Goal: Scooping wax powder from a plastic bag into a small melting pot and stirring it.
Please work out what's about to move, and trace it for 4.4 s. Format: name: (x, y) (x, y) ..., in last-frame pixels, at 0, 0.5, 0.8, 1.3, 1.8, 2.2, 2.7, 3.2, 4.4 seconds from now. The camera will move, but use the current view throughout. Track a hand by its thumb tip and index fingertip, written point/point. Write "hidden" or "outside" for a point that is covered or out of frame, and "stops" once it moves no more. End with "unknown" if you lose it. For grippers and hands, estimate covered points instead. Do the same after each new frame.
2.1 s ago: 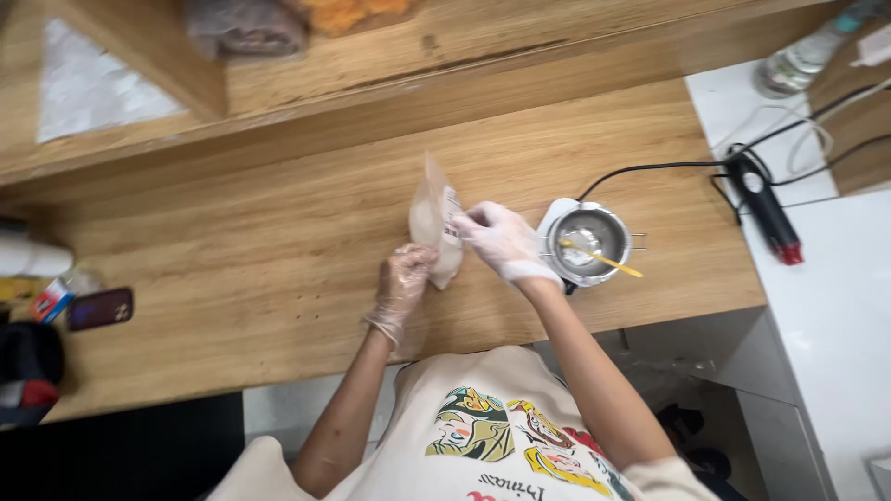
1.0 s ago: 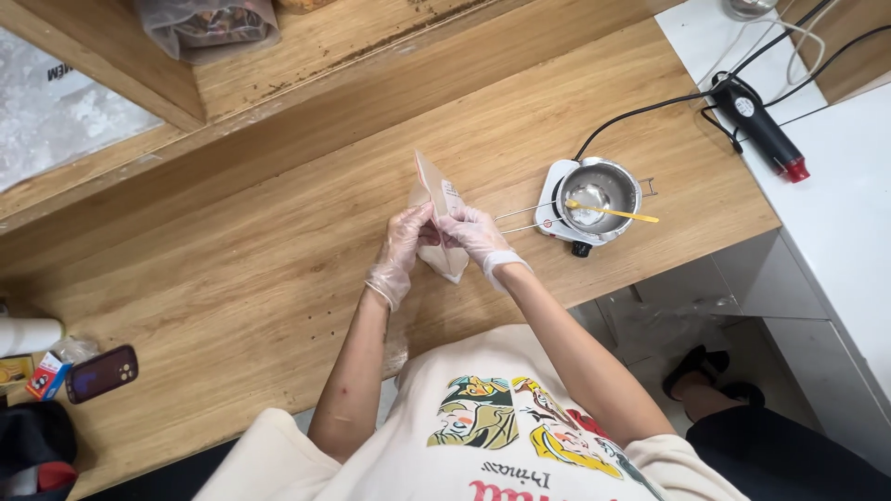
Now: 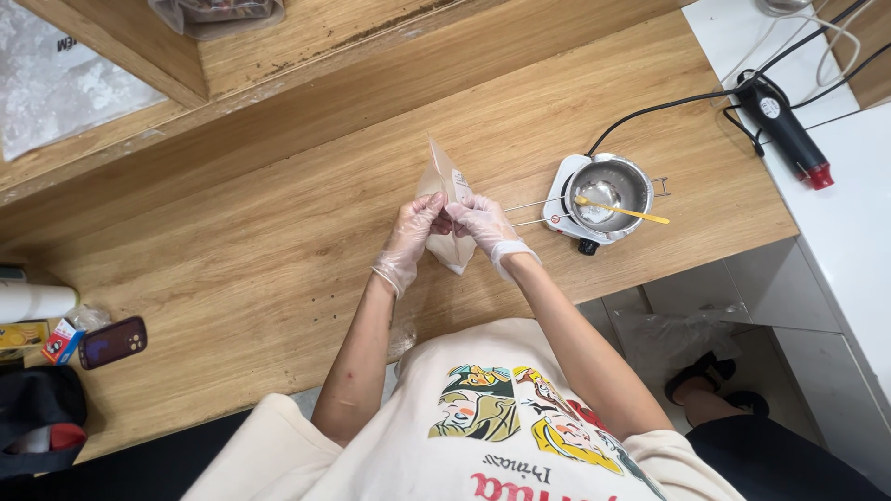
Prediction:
left hand: (441, 195)/(453, 209) (447, 196)/(456, 208) (450, 195)/(460, 209) (453, 187)/(463, 204) (455, 184)/(465, 200) (456, 185)/(467, 199) (460, 189)/(463, 206) (462, 203)/(461, 211) (434, 210)/(425, 214)
right hand: (450, 206)/(451, 216) (451, 214)/(456, 217) (454, 210)/(455, 217) (457, 199)/(459, 211) (456, 198)/(460, 204) (459, 197)/(462, 204) (459, 209)/(457, 218) (459, 218)/(467, 221) (440, 197)/(446, 186)

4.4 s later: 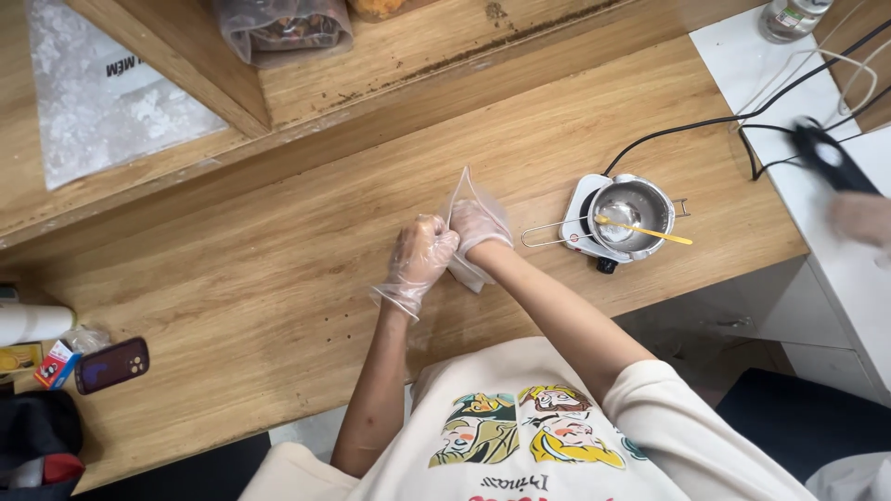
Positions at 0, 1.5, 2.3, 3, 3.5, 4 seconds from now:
right hand: (452, 219)/(457, 207) (622, 200)/(627, 206) (625, 205)/(619, 196) (464, 224)/(465, 217) (450, 209)/(471, 223) (534, 160)/(576, 175)

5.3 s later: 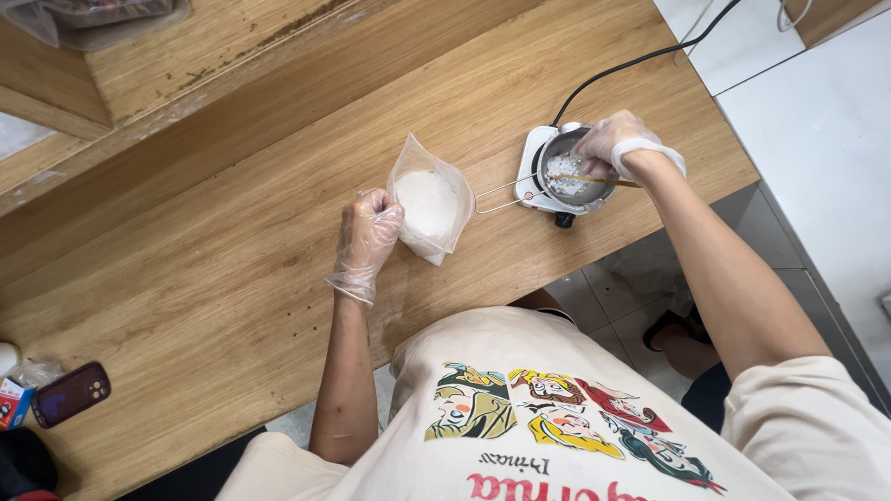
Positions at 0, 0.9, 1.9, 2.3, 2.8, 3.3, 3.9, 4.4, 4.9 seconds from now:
right hand: (581, 154)/(577, 153) (424, 206)/(430, 197) (510, 129)/(544, 134) (586, 143)/(587, 154) (571, 147)/(572, 156) (578, 151)/(583, 147) (471, 170)/(467, 172) (430, 219)/(434, 215) (447, 158)/(480, 166)

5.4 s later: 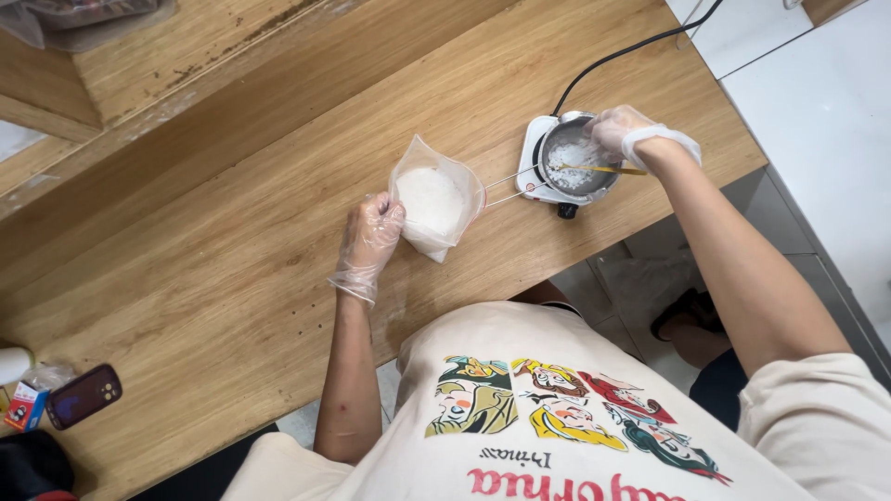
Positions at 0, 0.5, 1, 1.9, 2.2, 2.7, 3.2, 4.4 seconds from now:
right hand: (596, 138)/(581, 140) (579, 146)/(581, 145) (432, 210)/(426, 203) (423, 155)/(464, 171) (573, 97)/(582, 128) (577, 136)/(591, 148) (582, 148)/(576, 135) (404, 199)/(417, 210)

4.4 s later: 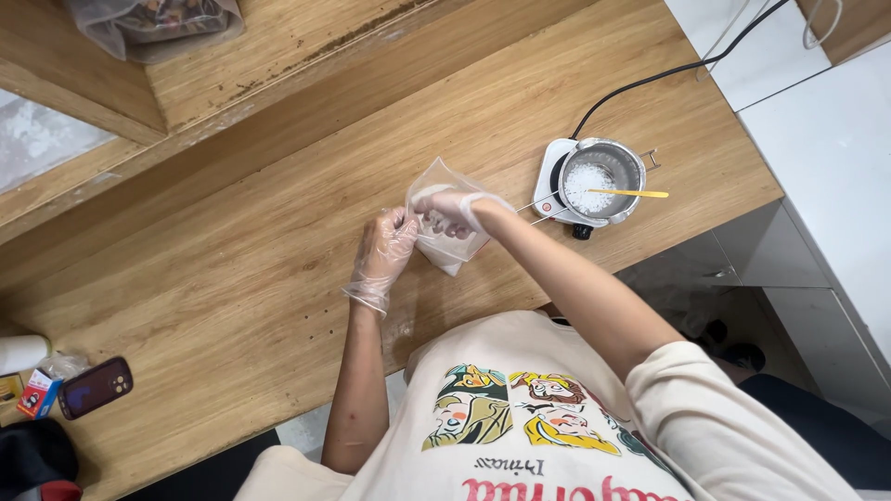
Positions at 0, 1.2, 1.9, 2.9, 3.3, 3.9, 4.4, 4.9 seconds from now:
clear zip bag of white wax powder: (450, 217) (445, 216) (443, 214) (411, 225) (405, 224) (408, 230) stops
left hand: (417, 217)/(410, 230) (414, 218)/(408, 232) (417, 202)/(405, 208) (362, 183)/(364, 178) (357, 214)/(352, 202) (359, 213)/(359, 208) (374, 228)/(373, 224) (387, 224)/(384, 222)
right hand: (417, 212)/(429, 222) (587, 156)/(594, 168) (593, 149)/(606, 172) (480, 244)/(474, 249) (456, 234)/(459, 227) (448, 229)/(460, 226) (449, 232)/(460, 224) (444, 238)/(453, 218)

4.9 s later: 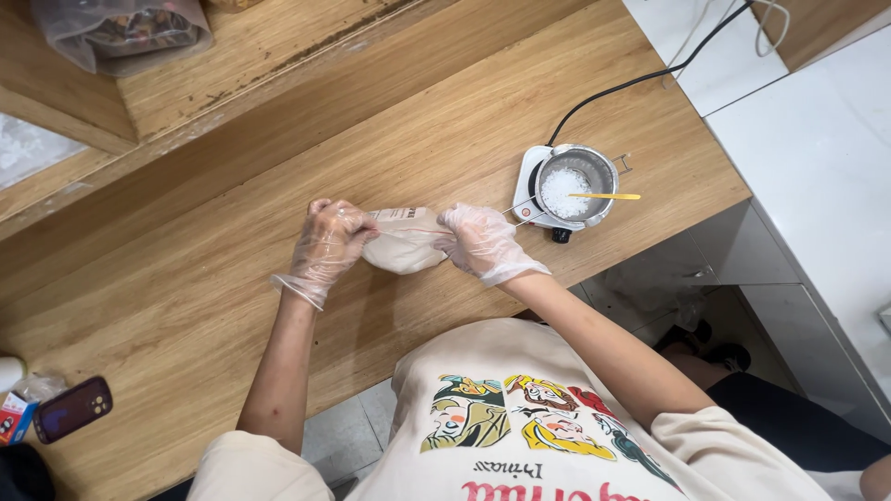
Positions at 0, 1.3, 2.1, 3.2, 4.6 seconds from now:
clear zip bag of white wax powder: (406, 239) (410, 241) (416, 238) (394, 232) (369, 145)
thin yellow stirring spoon: (606, 196) (606, 196) (606, 196) (606, 196) (572, 196)
left hand: (380, 233)/(377, 231) (411, 234)/(403, 234) (421, 229)/(418, 226) (346, 198)/(335, 214) (493, 246)/(471, 205)
right hand: (436, 246)/(446, 226) (432, 236)/(449, 234) (434, 230)/(448, 234) (440, 213)/(487, 217) (570, 192)/(566, 200)

